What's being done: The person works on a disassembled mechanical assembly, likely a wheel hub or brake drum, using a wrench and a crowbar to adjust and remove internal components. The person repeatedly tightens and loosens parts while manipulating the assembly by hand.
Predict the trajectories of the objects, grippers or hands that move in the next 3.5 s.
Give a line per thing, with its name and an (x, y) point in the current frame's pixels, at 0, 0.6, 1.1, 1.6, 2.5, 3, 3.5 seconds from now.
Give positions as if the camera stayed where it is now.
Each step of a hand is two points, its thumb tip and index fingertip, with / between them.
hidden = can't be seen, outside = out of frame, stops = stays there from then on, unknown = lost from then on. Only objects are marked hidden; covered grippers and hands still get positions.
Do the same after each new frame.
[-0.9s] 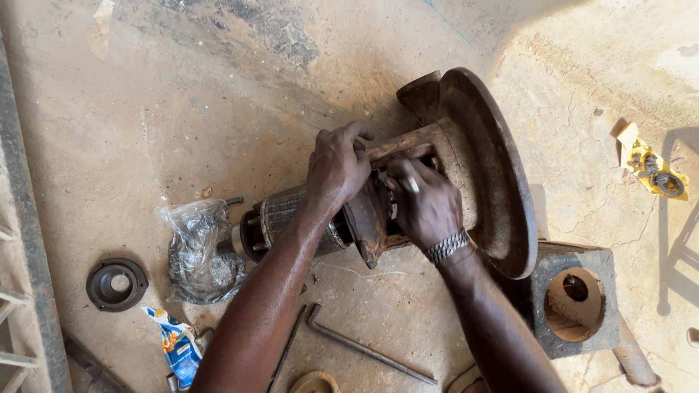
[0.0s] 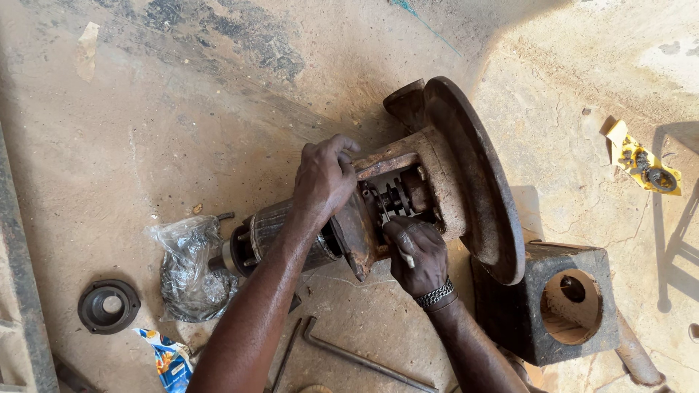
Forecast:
small metal wrench: (387, 221) (385, 218) (402, 205) (385, 216) (387, 215) (377, 180) (391, 213)
right hand: (390, 235)/(386, 224) (389, 230)/(382, 218) (397, 209)/(394, 199) (392, 231)/(385, 222) (391, 229)/(386, 220) (381, 182)/(378, 178) (392, 225)/(390, 218)

